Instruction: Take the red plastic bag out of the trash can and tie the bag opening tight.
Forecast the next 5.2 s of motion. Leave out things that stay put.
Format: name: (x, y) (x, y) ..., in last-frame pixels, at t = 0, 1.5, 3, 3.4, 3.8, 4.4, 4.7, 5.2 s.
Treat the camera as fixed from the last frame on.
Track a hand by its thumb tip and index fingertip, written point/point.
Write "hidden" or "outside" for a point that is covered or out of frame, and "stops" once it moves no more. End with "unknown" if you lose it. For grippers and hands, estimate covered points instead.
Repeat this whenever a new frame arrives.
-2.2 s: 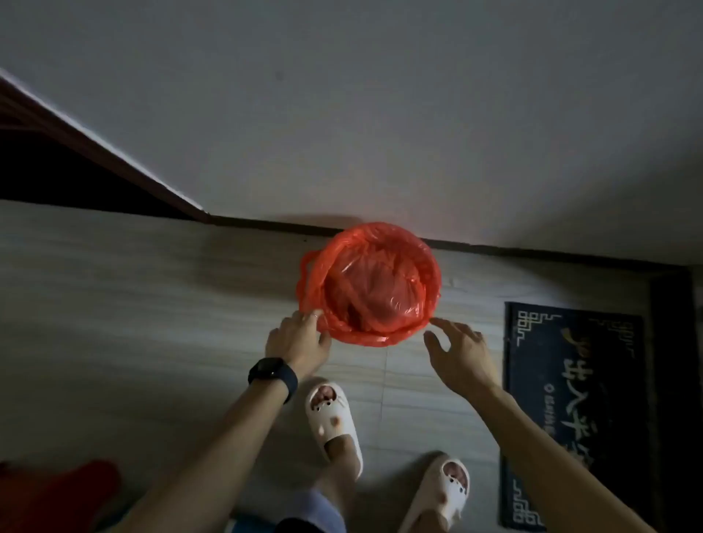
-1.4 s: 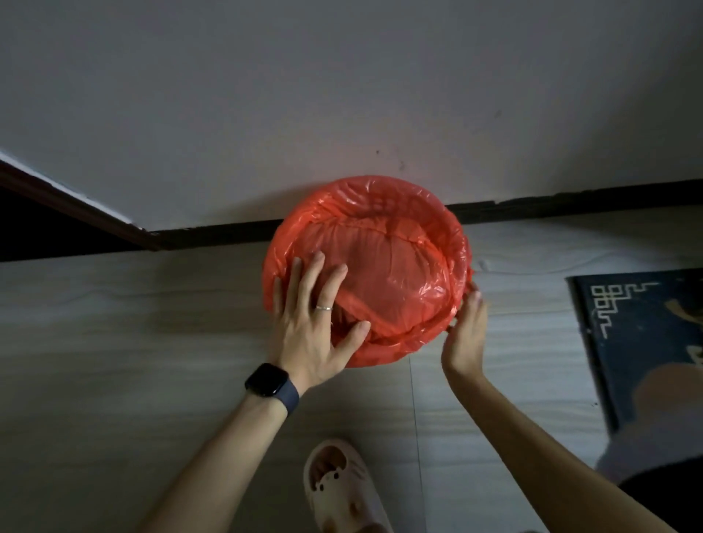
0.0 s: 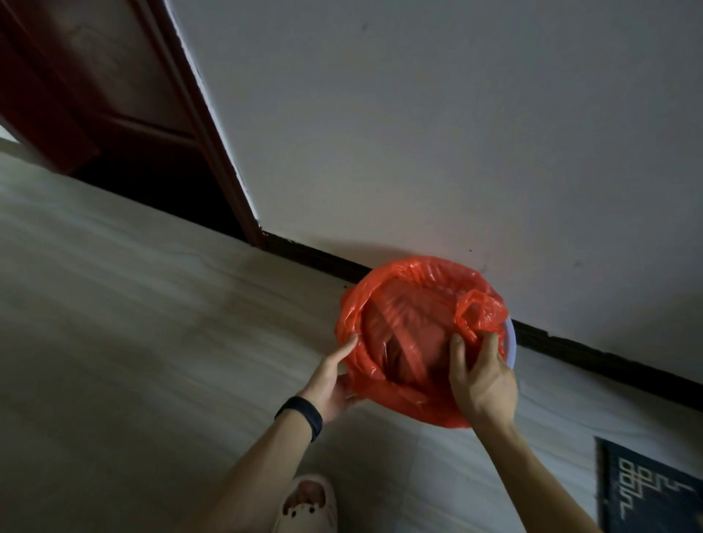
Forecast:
red plastic bag: (421, 339) (434, 324) (431, 322) (445, 331) (443, 359) (473, 337) (508, 314) (477, 299)
lavender perforated trash can: (428, 344) (428, 344) (408, 324) (452, 327) (423, 346) (409, 367) (401, 328) (449, 335)
left hand: (363, 335)/(370, 351) (419, 405)/(453, 385) (332, 315)/(334, 319) (375, 294)/(375, 297) (373, 317)/(375, 295) (351, 314)/(354, 299) (363, 300)/(356, 287) (363, 330)/(363, 335)
right hand: (456, 338)/(476, 338) (461, 338)/(470, 332) (550, 269)/(527, 264) (454, 248)/(465, 265) (471, 393)/(479, 367) (564, 277)/(565, 290) (546, 215)/(569, 253) (532, 182)/(554, 216)

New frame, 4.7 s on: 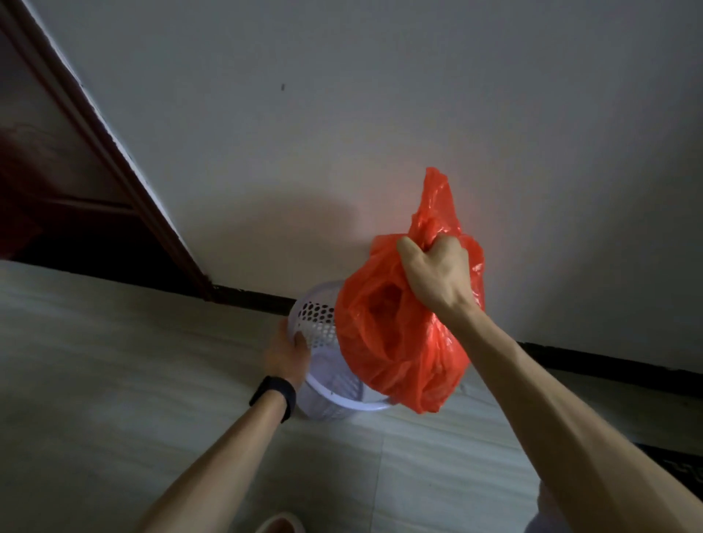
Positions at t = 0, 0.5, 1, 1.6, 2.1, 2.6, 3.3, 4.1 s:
red plastic bag: (404, 321) (370, 313) (215, 334) (212, 379) (236, 375) (223, 380) (245, 410) (256, 429)
lavender perforated trash can: (344, 352) (387, 349) stops
left hand: (300, 331)/(295, 321) (303, 358)/(306, 363) (134, 312)/(149, 307) (161, 356)/(146, 332) (232, 334)/(233, 347) (171, 324)/(185, 326) (194, 355)/(204, 355) (208, 374)/(213, 378)
right hand: (406, 241)/(423, 267) (380, 221)/(395, 242) (190, 234)/(212, 263) (201, 345)/(212, 343) (240, 340)/(254, 328) (226, 382)/(274, 338) (270, 341)/(269, 344) (276, 350)/(275, 357)

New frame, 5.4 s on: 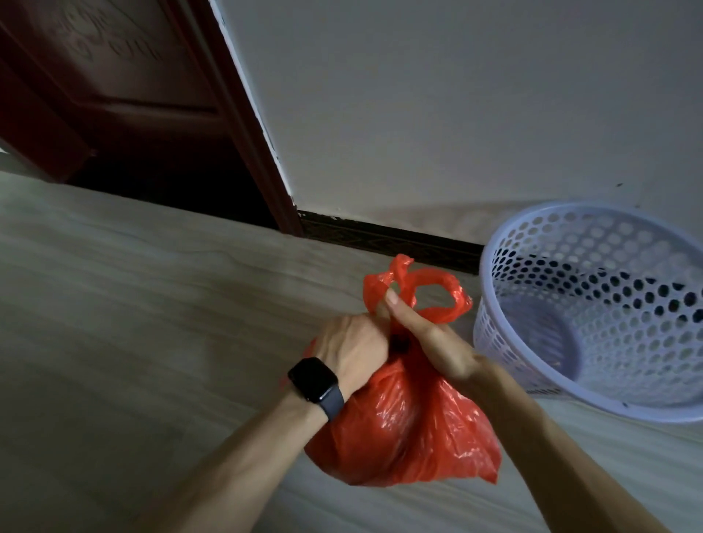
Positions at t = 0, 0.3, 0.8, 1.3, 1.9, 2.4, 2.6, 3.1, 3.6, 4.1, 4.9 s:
red plastic bag: (401, 415) (400, 417) (381, 416) (374, 410) (391, 434) (395, 436) (395, 430) (395, 439) (403, 460) (398, 477) (400, 481)
left hand: (385, 321)/(384, 317) (412, 340)/(421, 308) (362, 311)/(351, 328) (387, 289)/(401, 301) (356, 326)/(364, 297) (318, 365)/(324, 338) (318, 326)/(325, 312) (303, 346)/(351, 348) (365, 387)/(356, 411) (345, 395)/(357, 397) (387, 379)/(391, 387)
right hand: (380, 299)/(367, 313) (426, 282)/(414, 301) (380, 346)/(381, 337) (388, 333)/(383, 297) (467, 329)/(474, 373) (484, 389)/(514, 415) (500, 366)/(486, 398) (445, 450)/(468, 398) (427, 376)/(410, 430) (426, 399)/(430, 454) (421, 379)/(424, 375)

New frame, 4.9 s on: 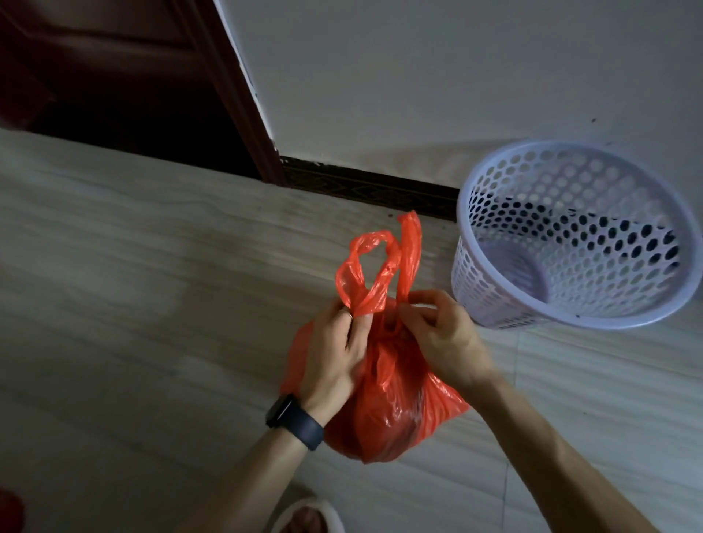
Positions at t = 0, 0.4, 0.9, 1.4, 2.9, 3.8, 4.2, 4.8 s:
red plastic bag: (379, 390) (387, 386) (392, 392) (393, 386) (380, 373) (390, 391) (394, 380) (394, 374)
left hand: (368, 302)/(372, 313) (393, 321)/(389, 308) (396, 326)/(384, 331) (406, 336)/(393, 329) (398, 294)/(394, 303) (418, 336)/(405, 304) (420, 358)/(417, 314) (455, 423)/(424, 332)
right hand: (399, 305)/(402, 302) (407, 312)/(402, 315) (410, 285)/(406, 330) (416, 290)/(407, 305) (410, 310)/(405, 308) (430, 307)/(432, 310) (459, 286)/(470, 308) (458, 299)/(463, 325)

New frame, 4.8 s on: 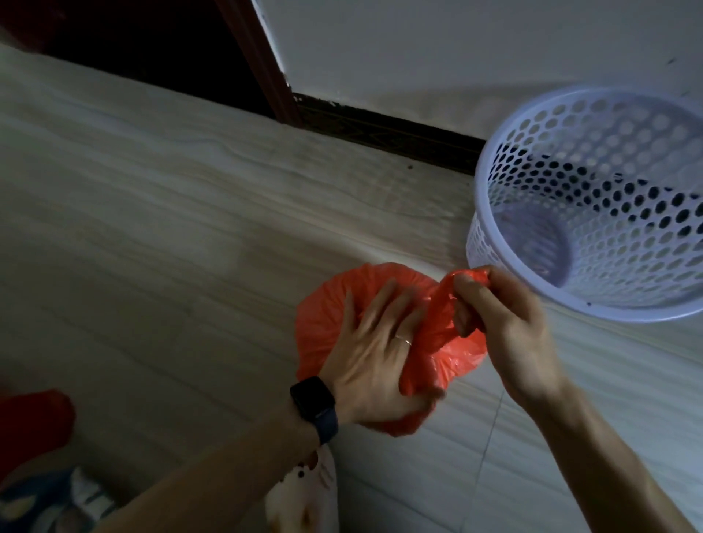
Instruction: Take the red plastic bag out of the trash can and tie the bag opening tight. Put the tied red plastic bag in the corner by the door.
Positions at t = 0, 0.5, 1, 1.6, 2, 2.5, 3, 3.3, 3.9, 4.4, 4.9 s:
left hand: (439, 391)/(422, 301) (427, 355)/(438, 313) (426, 348)/(415, 301) unknown
right hand: (458, 274)/(459, 302) (443, 312)/(446, 340) (430, 280)/(432, 307) unknown

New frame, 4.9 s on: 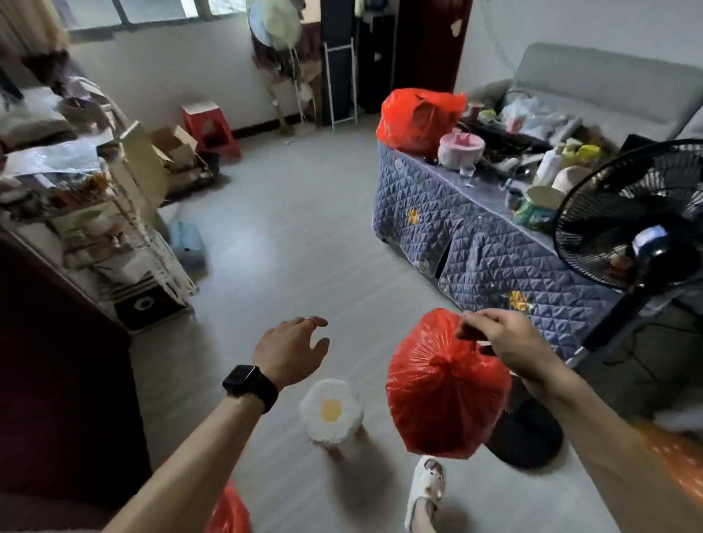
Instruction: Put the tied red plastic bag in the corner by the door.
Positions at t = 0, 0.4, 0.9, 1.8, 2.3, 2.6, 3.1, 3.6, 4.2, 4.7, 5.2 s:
red plastic bag: (446, 387) (418, 210) (352, 124) (324, 59) (345, 54) (360, 52) (382, 41) (425, 47) (457, 65) (463, 91) (466, 101)
left hand: (328, 336)/(326, 318) (316, 204)/(309, 198) (296, 119)/(291, 117) (294, 59)/(293, 59) (326, 48)/(327, 49) (337, 40)/(338, 41) (373, 38)/(374, 41) (415, 39)/(416, 42) (450, 48)/(453, 49) (461, 69)/(469, 62) (460, 75)/(467, 67)
right hand: (458, 311)/(454, 332) (406, 170)/(407, 182) (355, 88)/(354, 99) (334, 40)/(332, 46) (357, 40)/(354, 43) (371, 41)/(368, 44) (399, 32)/(397, 34) (438, 39)/(435, 43) (466, 61)/(463, 64) (470, 91)/(468, 90) (467, 98)/(467, 105)

